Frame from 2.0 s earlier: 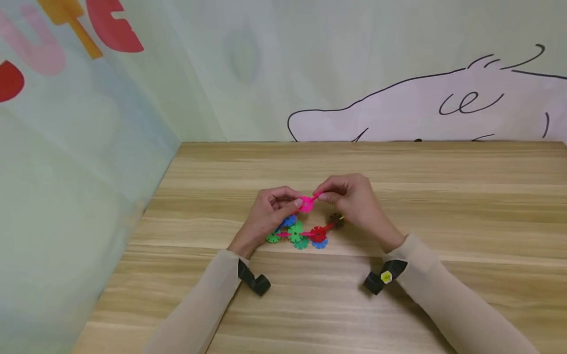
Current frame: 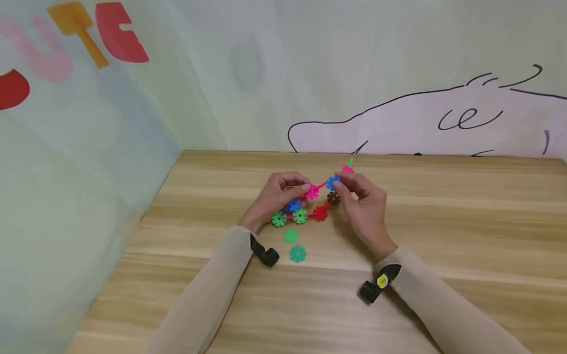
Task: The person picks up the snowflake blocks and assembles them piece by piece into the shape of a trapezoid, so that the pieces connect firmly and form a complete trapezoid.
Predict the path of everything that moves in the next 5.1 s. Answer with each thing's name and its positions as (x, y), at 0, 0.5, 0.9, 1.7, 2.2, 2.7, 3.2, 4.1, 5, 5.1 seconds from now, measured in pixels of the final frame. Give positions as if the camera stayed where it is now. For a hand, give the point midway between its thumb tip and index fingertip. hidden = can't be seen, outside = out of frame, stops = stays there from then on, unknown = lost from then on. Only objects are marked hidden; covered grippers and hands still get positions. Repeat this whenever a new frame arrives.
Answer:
pinkish-red snowflake block: (321, 186) (320, 185) (318, 187) (315, 190) (314, 190) (314, 187) (306, 182) stops
blue snowflake block: (333, 183) (331, 180) (327, 181) (323, 183) (323, 183) (323, 179) (314, 173) stops
teal snowflake block: (298, 254) (298, 254) (298, 254) (298, 254) (298, 254) (298, 254) (298, 254) (299, 254) (325, 193) (330, 186)
left hand: (298, 187) (299, 186) (300, 187) (299, 188) (298, 189) (298, 186) (292, 177) (292, 177) (297, 177) (297, 178)
right hand: (323, 180) (321, 174) (318, 175) (314, 177) (313, 179) (315, 171) (325, 172) (283, 256) (313, 192) (318, 184)

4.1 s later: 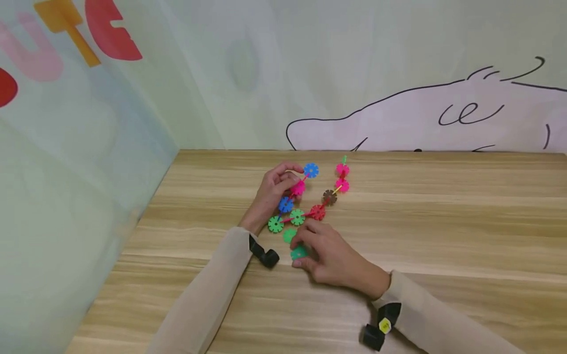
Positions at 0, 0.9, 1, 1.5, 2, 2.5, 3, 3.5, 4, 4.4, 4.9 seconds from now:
multicolored snowflake block chain: (316, 212) (316, 213) (315, 213) (313, 218) (311, 223) (308, 222) (307, 222) (307, 223) (312, 225) (314, 227) (304, 225)
blue snowflake block: (311, 170) (312, 173) (313, 174) (313, 178) (313, 183) (310, 185) (310, 188) (309, 187) (309, 183) (307, 176) (305, 174)
teal snowflake block: (299, 254) (325, 192) (329, 184) (327, 172) (321, 175) (317, 178) (318, 180) (317, 180) (317, 176) (313, 169) (311, 165)
left hand: (291, 176) (296, 176) (296, 177) (298, 179) (299, 183) (296, 184) (296, 186) (295, 185) (296, 182) (294, 176) (292, 174)
right hand: (283, 256) (312, 190) (317, 182) (316, 169) (311, 171) (307, 174) (306, 175) (307, 179) (314, 178) (309, 203) (291, 248)

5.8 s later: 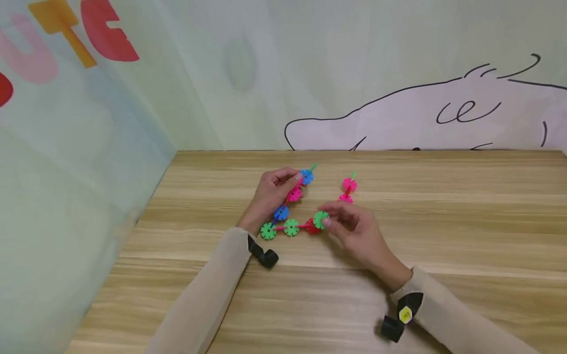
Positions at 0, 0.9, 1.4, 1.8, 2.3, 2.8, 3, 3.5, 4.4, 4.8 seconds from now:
multicolored snowflake block chain: (311, 227) (310, 227) (309, 229) (309, 230) (310, 230) (311, 233) (310, 234) (310, 241) (311, 250) (310, 250)
blue snowflake block: (306, 177) (310, 183) (310, 187) (310, 186) (310, 186) (311, 186) (311, 186) (309, 186) (310, 191) (311, 192)
teal snowflake block: (313, 168) (318, 175) (317, 179) (318, 178) (318, 178) (318, 178) (318, 178) (315, 178) (314, 183) (315, 184)
light green snowflake block: (322, 220) (326, 169) (323, 173) (325, 172) (325, 171) (326, 172) (326, 172) (323, 170) (319, 175) (319, 176)
right hand: (310, 216) (317, 162) (313, 167) (321, 162) (338, 170) (333, 175) (330, 175) (328, 174) (317, 179) (317, 178)

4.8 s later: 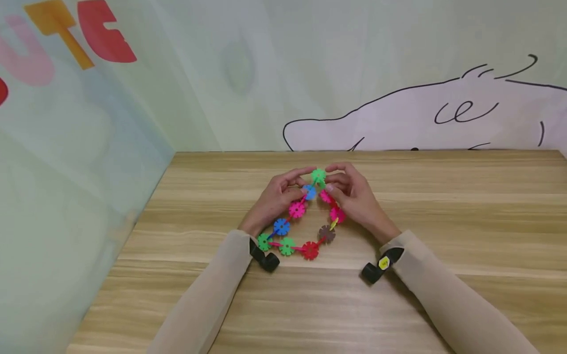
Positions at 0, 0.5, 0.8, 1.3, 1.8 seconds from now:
right hand: (316, 178) (318, 180) (318, 181) (316, 184) (328, 195)

